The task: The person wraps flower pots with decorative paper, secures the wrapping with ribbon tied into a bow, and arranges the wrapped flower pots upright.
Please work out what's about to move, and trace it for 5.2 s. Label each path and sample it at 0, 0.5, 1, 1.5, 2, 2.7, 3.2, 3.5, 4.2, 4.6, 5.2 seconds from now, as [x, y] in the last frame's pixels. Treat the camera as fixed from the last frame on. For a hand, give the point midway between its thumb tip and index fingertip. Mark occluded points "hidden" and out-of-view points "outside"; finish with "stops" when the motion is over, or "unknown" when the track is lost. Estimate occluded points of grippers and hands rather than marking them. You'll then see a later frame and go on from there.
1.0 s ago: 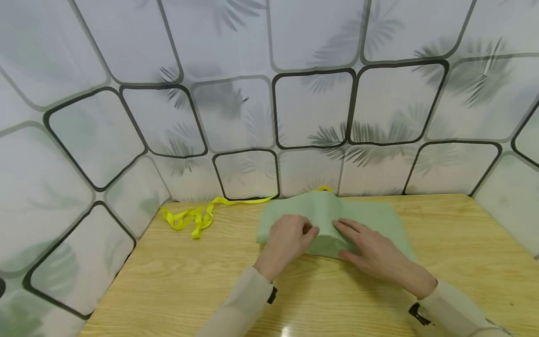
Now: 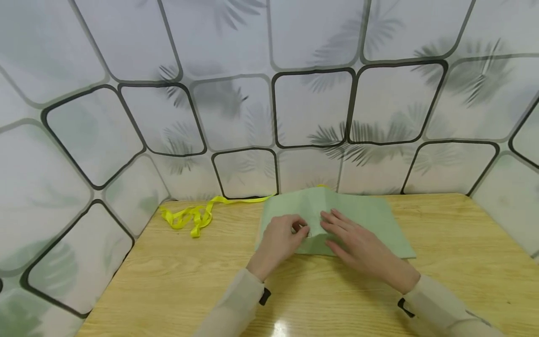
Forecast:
left hand: [309, 228] [268, 217] [260, 217] [261, 225] [263, 222] [270, 218] [284, 209] [289, 205] [297, 202] [295, 202] [304, 218]
right hand: [324, 233] [319, 228] [315, 231] [313, 231] [310, 231] [306, 235] [306, 234] [310, 230] [317, 227] [322, 233] [324, 230]

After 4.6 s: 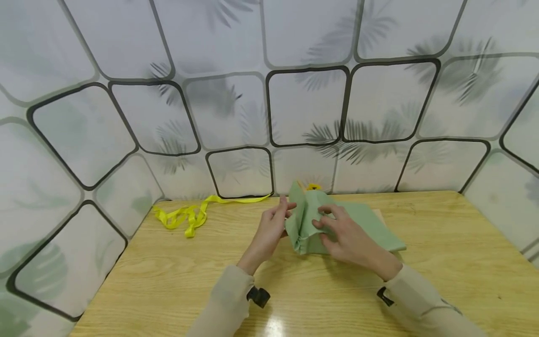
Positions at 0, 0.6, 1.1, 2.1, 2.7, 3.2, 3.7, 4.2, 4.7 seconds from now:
left hand: [291, 201] [300, 217] [303, 213] [307, 215] [310, 218] [311, 220] [312, 220] [317, 222] [319, 223]
right hand: [317, 231] [319, 228] [323, 228] [324, 220] [320, 210] [320, 215] [310, 195] [319, 195] [331, 217]

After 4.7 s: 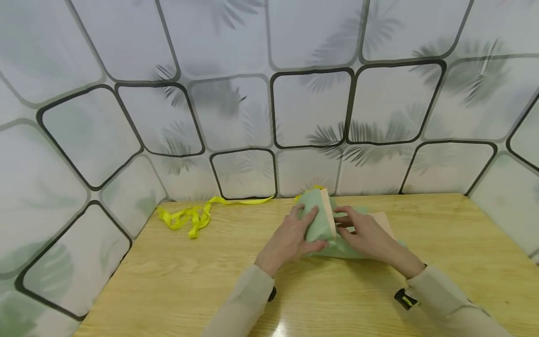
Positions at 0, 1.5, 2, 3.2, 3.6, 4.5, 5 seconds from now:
green wrapping paper: [328, 228] [329, 227] [330, 227] [333, 238] [337, 238] [346, 241] [344, 241]
flower pot with yellow flowers: [318, 188] [319, 189] [318, 188] [313, 198] stops
left hand: [323, 225] [315, 232] [314, 233] [315, 244] [317, 244] [323, 246] [330, 247]
right hand: [335, 219] [326, 238] [327, 238] [326, 248] [357, 228] [387, 231] [376, 231]

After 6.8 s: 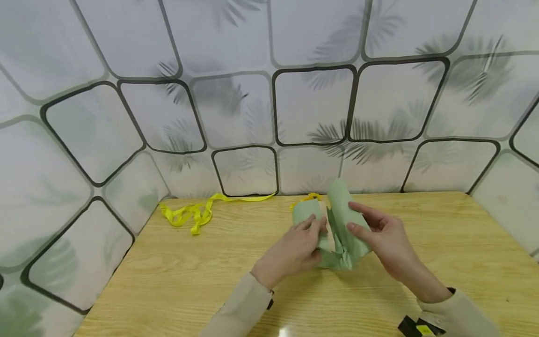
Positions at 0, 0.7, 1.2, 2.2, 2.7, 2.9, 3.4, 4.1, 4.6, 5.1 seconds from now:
green wrapping paper: [334, 230] [328, 232] [325, 235] [319, 235] stops
left hand: [322, 237] [325, 246] [315, 232] [309, 217] [306, 221] [306, 220] [304, 222] [306, 224] [310, 233] [305, 232]
right hand: [347, 213] [341, 213] [335, 217] [321, 225] [322, 227] [326, 229] [323, 243] stops

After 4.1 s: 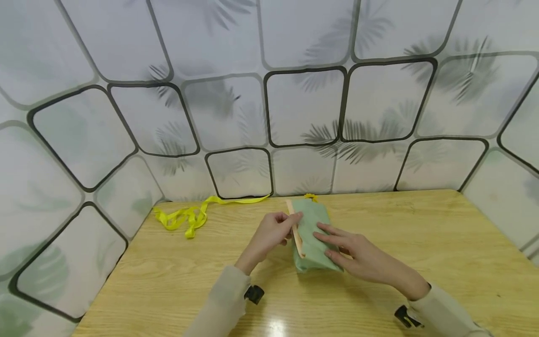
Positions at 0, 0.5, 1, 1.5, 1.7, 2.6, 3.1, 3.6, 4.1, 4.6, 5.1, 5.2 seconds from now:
left hand: [300, 225] [305, 233] [299, 232] [314, 244] [315, 251] [308, 251] [307, 251] [306, 255] [309, 254] [307, 249] stops

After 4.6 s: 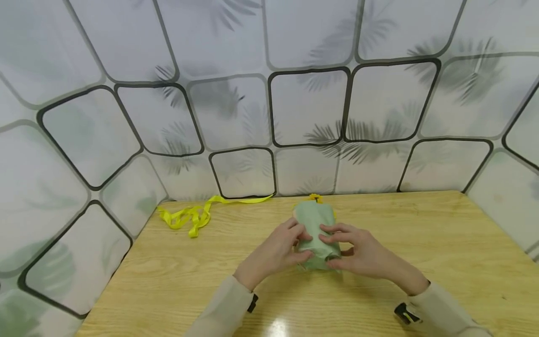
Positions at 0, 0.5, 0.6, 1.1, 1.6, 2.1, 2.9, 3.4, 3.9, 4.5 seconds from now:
green wrapping paper: [317, 235] [316, 235] [316, 235] [307, 243] [305, 245] stops
flower pot with yellow flowers: [315, 198] [315, 198] [314, 199] [305, 205] stops
left hand: [311, 248] [310, 247] [310, 247] [301, 257] [299, 262] [299, 262] [241, 204] [240, 214] [244, 211] [270, 187]
right hand: [322, 251] [322, 251] [322, 251] [314, 258] [308, 258] [306, 259] [305, 257] [300, 257] stops

